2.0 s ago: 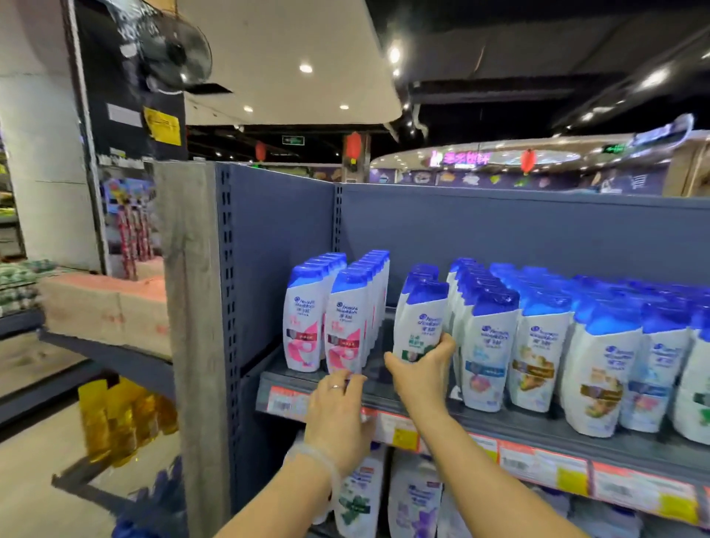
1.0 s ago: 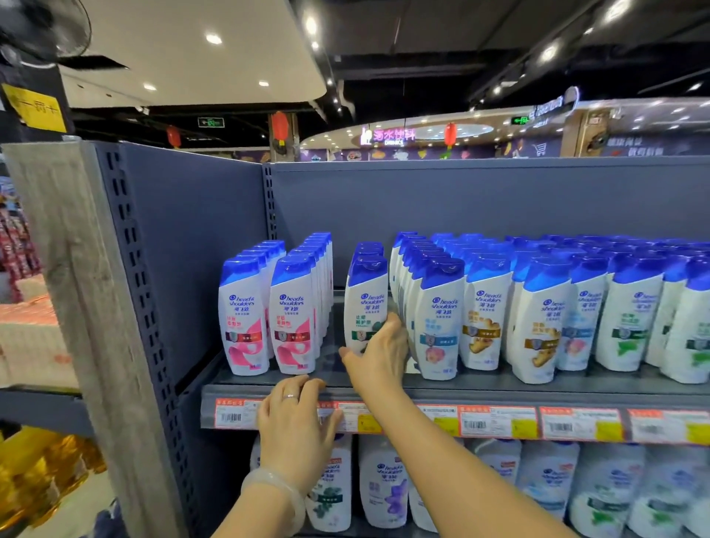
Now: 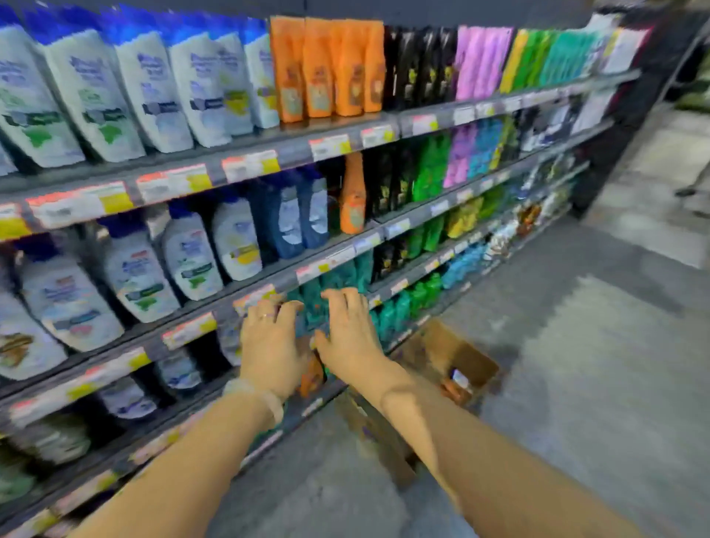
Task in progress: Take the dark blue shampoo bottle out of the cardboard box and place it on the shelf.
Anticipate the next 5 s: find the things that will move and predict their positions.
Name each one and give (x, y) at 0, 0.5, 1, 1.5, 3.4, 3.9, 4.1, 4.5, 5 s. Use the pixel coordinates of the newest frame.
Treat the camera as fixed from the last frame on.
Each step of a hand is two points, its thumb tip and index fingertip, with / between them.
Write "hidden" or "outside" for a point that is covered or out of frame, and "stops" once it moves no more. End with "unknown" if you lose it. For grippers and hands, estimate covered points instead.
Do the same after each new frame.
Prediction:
white shampoo bottle with yellow label: hidden (412, 433) (412, 433) (412, 433) (364, 155) (316, 137) (261, 95) (239, 71) (246, 71)
white shampoo bottle with yellow label: hidden (422, 423) (422, 423) (422, 423) (394, 143) (355, 119) (311, 67) (272, 77) (270, 81)
left hand: (305, 349)/(296, 317) (465, 301)/(460, 280) (419, 324)/(406, 318) (418, 421)/(402, 422) (353, 159)/(360, 157) (333, 162)/(315, 147) (286, 127)/(265, 115) (266, 106)/(245, 84) (267, 99)/(234, 76)
right hand: (316, 326)/(323, 287) (496, 296)/(502, 278) (464, 304)/(468, 296) (438, 397)/(435, 391) (379, 150)/(390, 121) (339, 122)/(346, 85) (291, 72)/(312, 31) (251, 83)/(270, 42) (281, 125)/(280, 79)

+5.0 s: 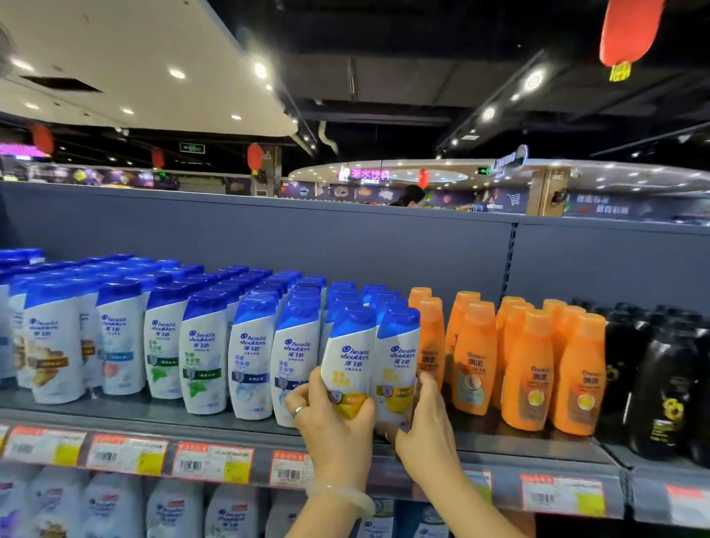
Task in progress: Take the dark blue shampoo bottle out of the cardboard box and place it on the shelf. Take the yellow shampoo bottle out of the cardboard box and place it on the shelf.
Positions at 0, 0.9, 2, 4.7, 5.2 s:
left hand: (370, 397)/(337, 366) (362, 412)/(318, 383) outside/(458, 525) unknown
right hand: (390, 423)/(412, 367) (378, 419)/(407, 377) (469, 522)/(469, 496) unknown

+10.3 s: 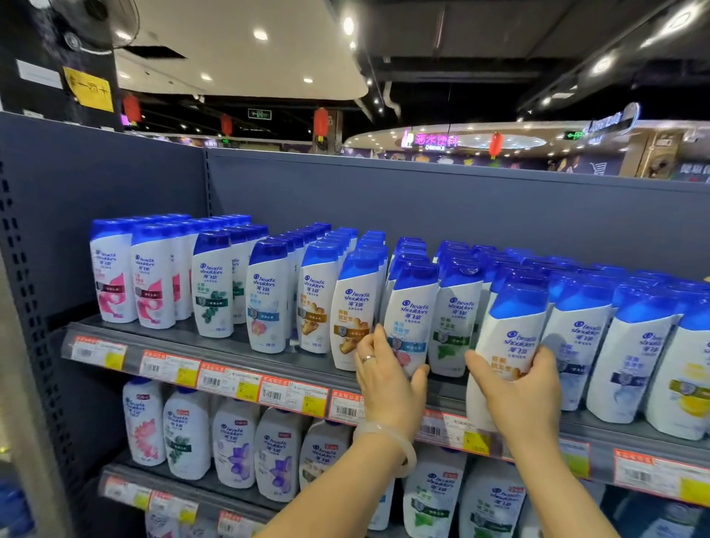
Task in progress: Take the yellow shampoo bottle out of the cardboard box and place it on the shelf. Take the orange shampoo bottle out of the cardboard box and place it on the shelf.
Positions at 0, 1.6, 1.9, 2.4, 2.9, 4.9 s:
white shampoo bottle with brown ginger label: (506, 353) (315, 301) stops
left hand: (423, 359)/(377, 319) (287, 347)/(292, 332) (295, 346)/(296, 334) (297, 346)/(296, 336) (338, 397)/(340, 369) outside
right hand: (466, 354)/(502, 347) (290, 331)/(318, 312) (322, 358)/(319, 339) (316, 368)/(320, 354) (356, 398)/(358, 381) unknown

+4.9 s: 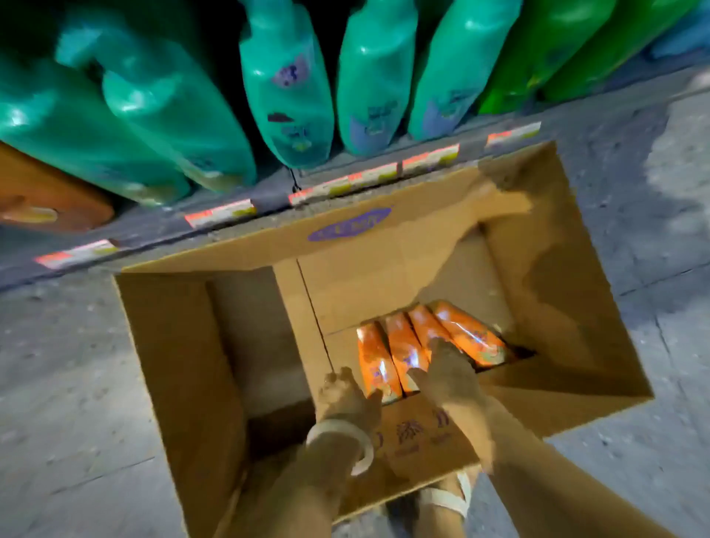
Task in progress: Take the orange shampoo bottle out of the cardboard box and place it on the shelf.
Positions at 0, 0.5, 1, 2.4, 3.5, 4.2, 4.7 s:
orange shampoo bottle: (377, 362) (353, 328) (332, 316) hidden hidden hidden hidden
orange shampoo bottle: (406, 349) (387, 325) (408, 307) hidden hidden hidden hidden
left hand: (375, 389)/(344, 370) (369, 344)/(341, 337) (371, 352)/(324, 326) unknown

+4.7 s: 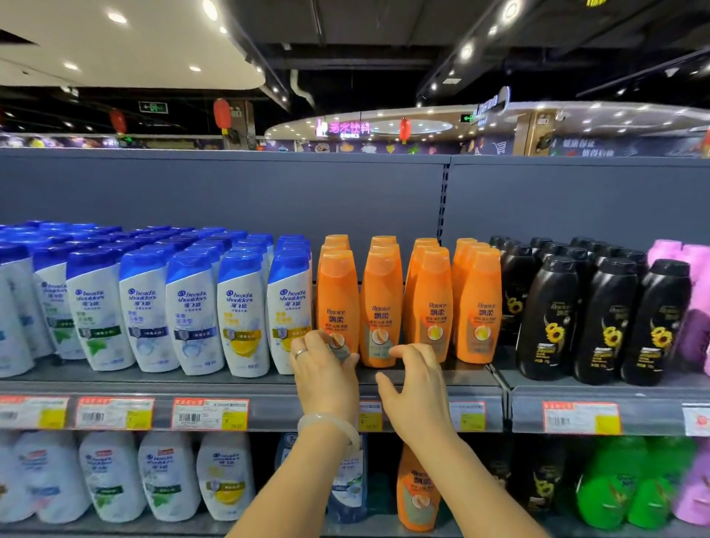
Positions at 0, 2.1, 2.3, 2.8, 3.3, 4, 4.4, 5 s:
orange shampoo bottle: (338, 306) hidden hidden hidden (334, 279) stops
orange shampoo bottle: hidden outside outside outside outside (456, 436) (334, 344) (331, 337)
orange shampoo bottle: hidden outside outside outside outside (593, 456) (455, 345) (442, 319)
left hand: (353, 351)/(326, 338) outside outside outside outside/(515, 535) (505, 475)/(456, 420) (372, 378)/(334, 326) (366, 373)/(335, 324)
right hand: (378, 367)/(387, 343) outside outside outside outside/(629, 535) (538, 469)/(567, 383) (417, 352)/(470, 300) (414, 327)/(467, 290)

